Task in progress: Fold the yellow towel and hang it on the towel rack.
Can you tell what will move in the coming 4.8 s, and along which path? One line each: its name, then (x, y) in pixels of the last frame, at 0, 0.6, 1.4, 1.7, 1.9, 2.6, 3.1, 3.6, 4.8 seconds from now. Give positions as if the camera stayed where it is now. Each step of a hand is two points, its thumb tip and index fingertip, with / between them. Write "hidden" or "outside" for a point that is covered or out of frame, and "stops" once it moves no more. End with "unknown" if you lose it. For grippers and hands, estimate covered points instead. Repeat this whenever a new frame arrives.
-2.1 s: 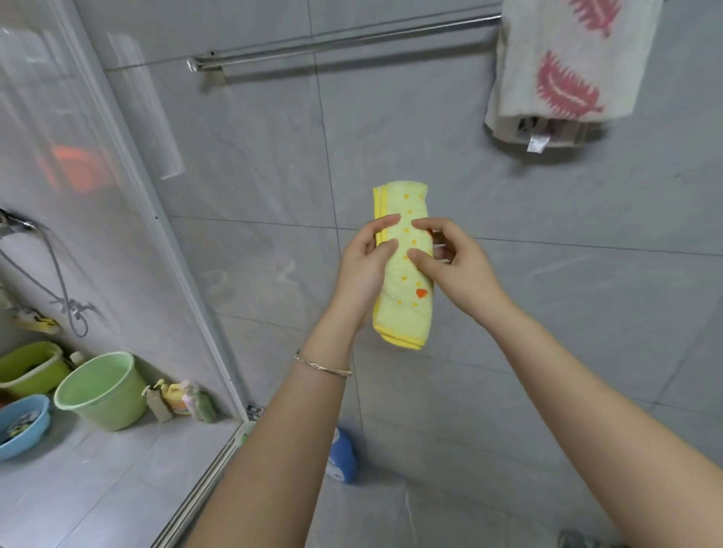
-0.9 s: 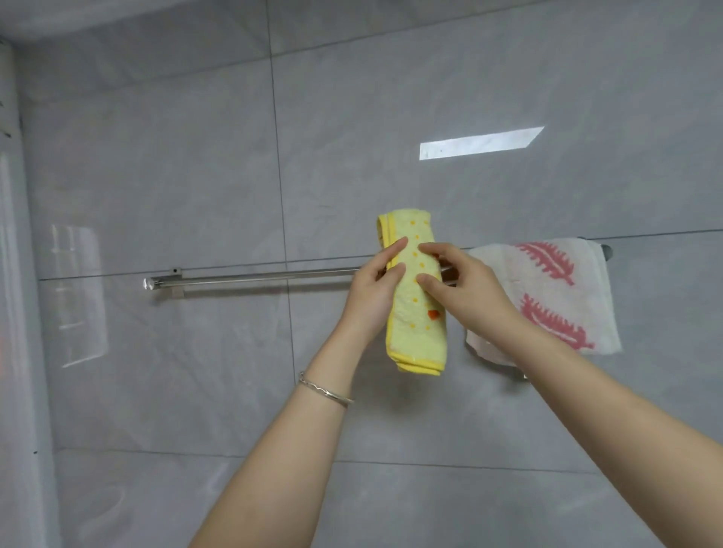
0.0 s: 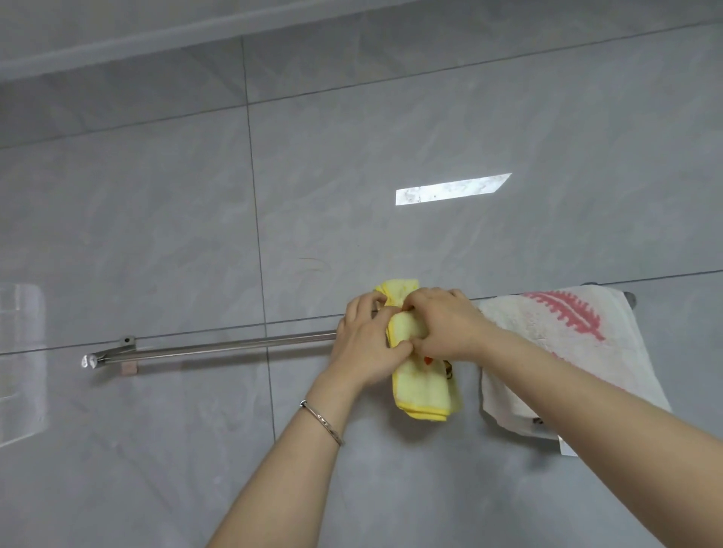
yellow dotted towel: (411, 339) (417, 358) (408, 345) (421, 342) (415, 339) (406, 341) (406, 341) (407, 343) (418, 349)
left hand: (412, 344)/(405, 305) (409, 331)/(395, 334) (402, 375)/(385, 350) (404, 365)/(390, 339) (400, 369)/(407, 357) (393, 367)/(388, 356) (392, 370)/(385, 353) (366, 350)/(374, 343) (403, 543)/(416, 536)
right hand: (410, 341)/(403, 308) (398, 356)/(406, 334) (394, 339)/(432, 290) (422, 347)/(439, 350) (418, 342)/(423, 340) (414, 333)/(418, 338) (414, 341)/(417, 349) (424, 333)/(438, 332) (461, 533)/(486, 540)

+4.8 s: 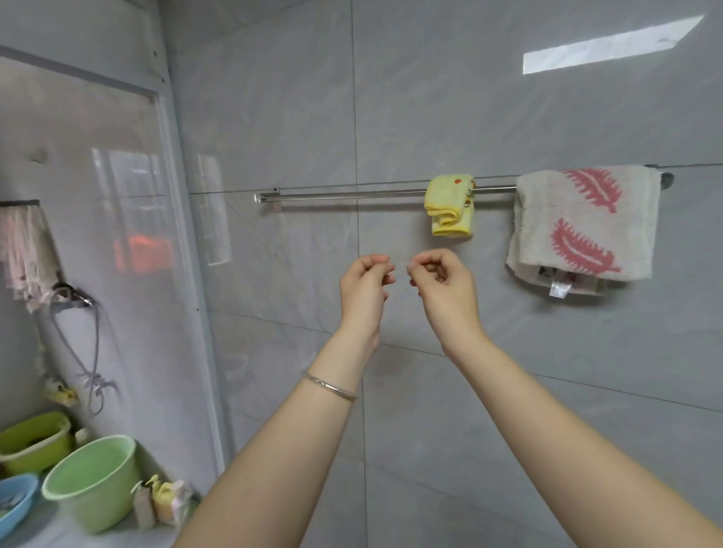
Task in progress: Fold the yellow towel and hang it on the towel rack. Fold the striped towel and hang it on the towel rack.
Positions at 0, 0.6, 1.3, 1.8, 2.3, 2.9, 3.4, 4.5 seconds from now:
left hand: (387, 268)/(388, 260) (160, 363)/(149, 357) outside unknown
right hand: (410, 265)/(414, 262) (198, 353)/(195, 352) outside unknown

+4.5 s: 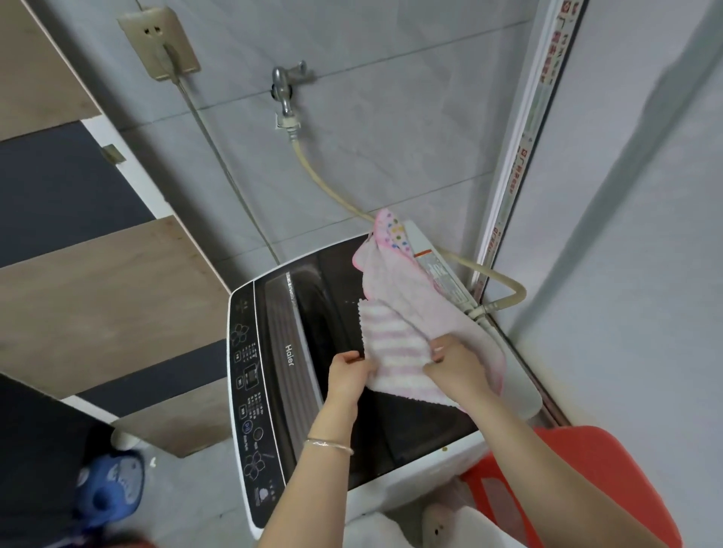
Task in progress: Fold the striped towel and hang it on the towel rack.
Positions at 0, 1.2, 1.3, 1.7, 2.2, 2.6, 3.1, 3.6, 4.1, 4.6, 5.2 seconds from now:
pink and white striped towel: (399, 354) (319, 342) (319, 342) (311, 301) (334, 364) (333, 363) (334, 371) (329, 379) (331, 390) (340, 387) (334, 388)
left hand: (376, 363)/(362, 353) (264, 307)/(277, 308) (266, 313)/(274, 317) (251, 303)/(258, 287) (273, 340)/(282, 344) (270, 345)/(284, 352) (275, 356)/(275, 372) (277, 364)/(280, 371) (277, 368)/(279, 374) (284, 360)/(285, 364) (281, 372)/(281, 344)
right hand: (431, 364)/(429, 344) (349, 354)/(344, 342) (351, 347)/(356, 329) (364, 319)/(355, 298) (363, 348)/(384, 349) (359, 333)/(376, 339) (371, 362)/(368, 358) (361, 361)/(360, 367) (380, 395)/(378, 403) (390, 388)/(393, 384) (376, 387)/(393, 363)

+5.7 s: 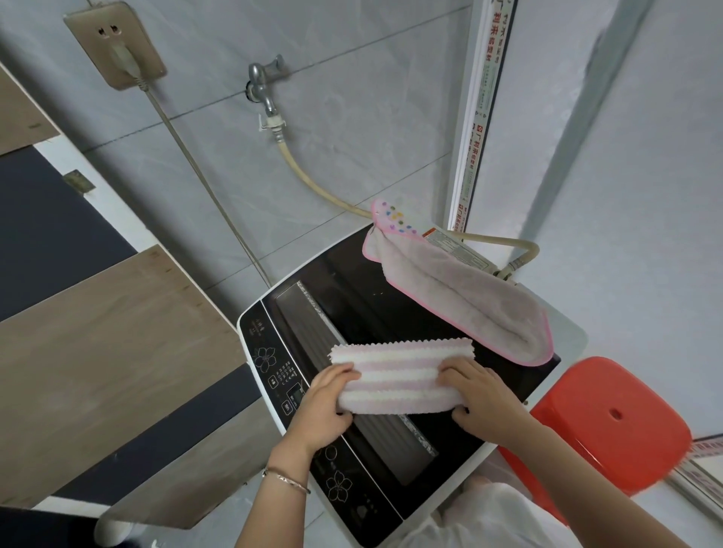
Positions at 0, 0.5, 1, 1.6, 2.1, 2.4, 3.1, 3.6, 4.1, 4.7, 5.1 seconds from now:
pink and white striped towel: (401, 376) (399, 369) (393, 363) (387, 367) (397, 363) (397, 364) (412, 345) (426, 335) (470, 360) (674, 447) outside
left hand: (350, 411)/(363, 371) (335, 365)/(335, 377) (328, 367)/(328, 380) (328, 377)/(324, 380) (383, 361)/(377, 341) (387, 365)/(378, 343) (411, 335)/(415, 343) (418, 322)/(429, 323) (460, 335)/(464, 302) (673, 433)/(700, 404) outside
right hand: (445, 406)/(430, 378) (463, 347)/(460, 338) (449, 340)/(444, 323) (440, 327)/(437, 322) (440, 327)/(457, 334) (432, 324)/(440, 327) (427, 270)/(440, 266) (437, 325)/(438, 293) (478, 340)/(475, 327) (689, 434)/(707, 411) outside

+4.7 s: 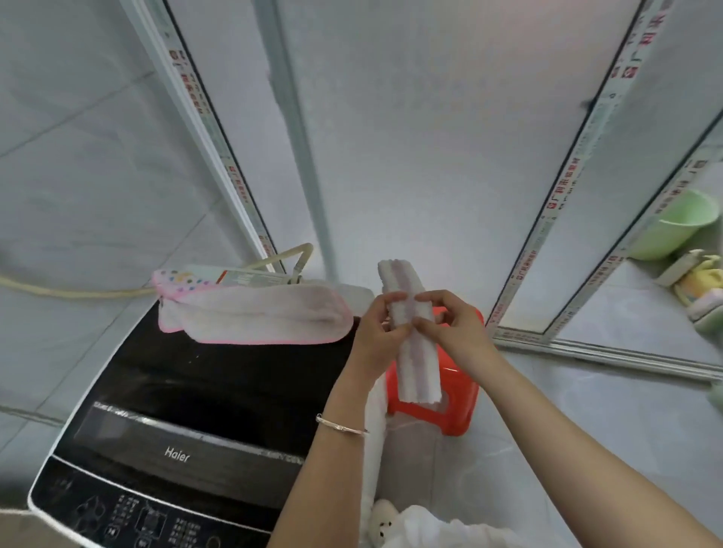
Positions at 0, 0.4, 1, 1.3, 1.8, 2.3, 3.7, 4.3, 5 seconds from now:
pink and white striped towel: (412, 333) (586, 363) outside outside outside outside hidden hidden hidden
left hand: (407, 325)/(409, 298) (575, 350)/(588, 321) outside outside outside outside unknown
right hand: (414, 320)/(413, 300) (583, 346)/(588, 325) outside outside outside outside unknown

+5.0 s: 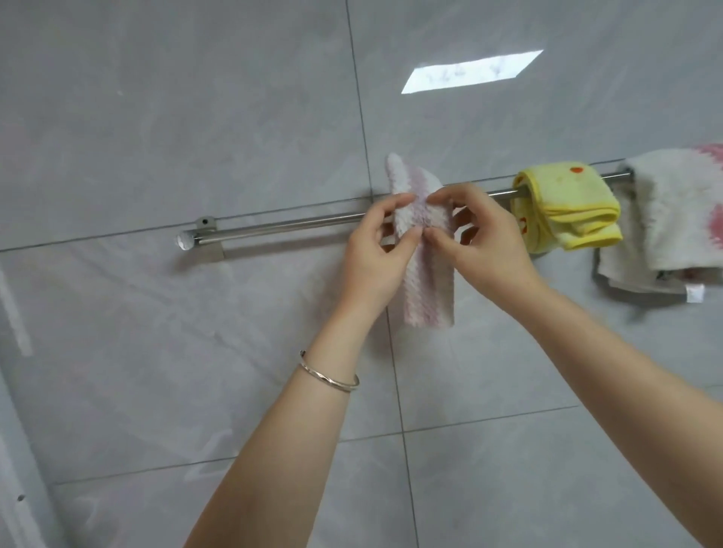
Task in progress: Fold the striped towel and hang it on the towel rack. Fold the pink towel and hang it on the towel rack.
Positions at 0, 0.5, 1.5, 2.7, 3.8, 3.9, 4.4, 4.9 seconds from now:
pink and white striped towel: (423, 243) (466, 171) (473, 238) (468, 227) (477, 237) stops
left hand: (415, 230)/(415, 198) (458, 189)/(469, 142) (439, 246)/(436, 217) (448, 258)/(456, 262) (436, 300)/(445, 287) (432, 303)/(442, 291) (379, 357)/(386, 338) outside
right hand: (428, 232)/(429, 206) (488, 181)/(470, 139) (463, 211)/(457, 206) (481, 237)/(493, 217) (454, 303)/(455, 304) (462, 302)/(458, 304) (445, 343)/(445, 347) outside

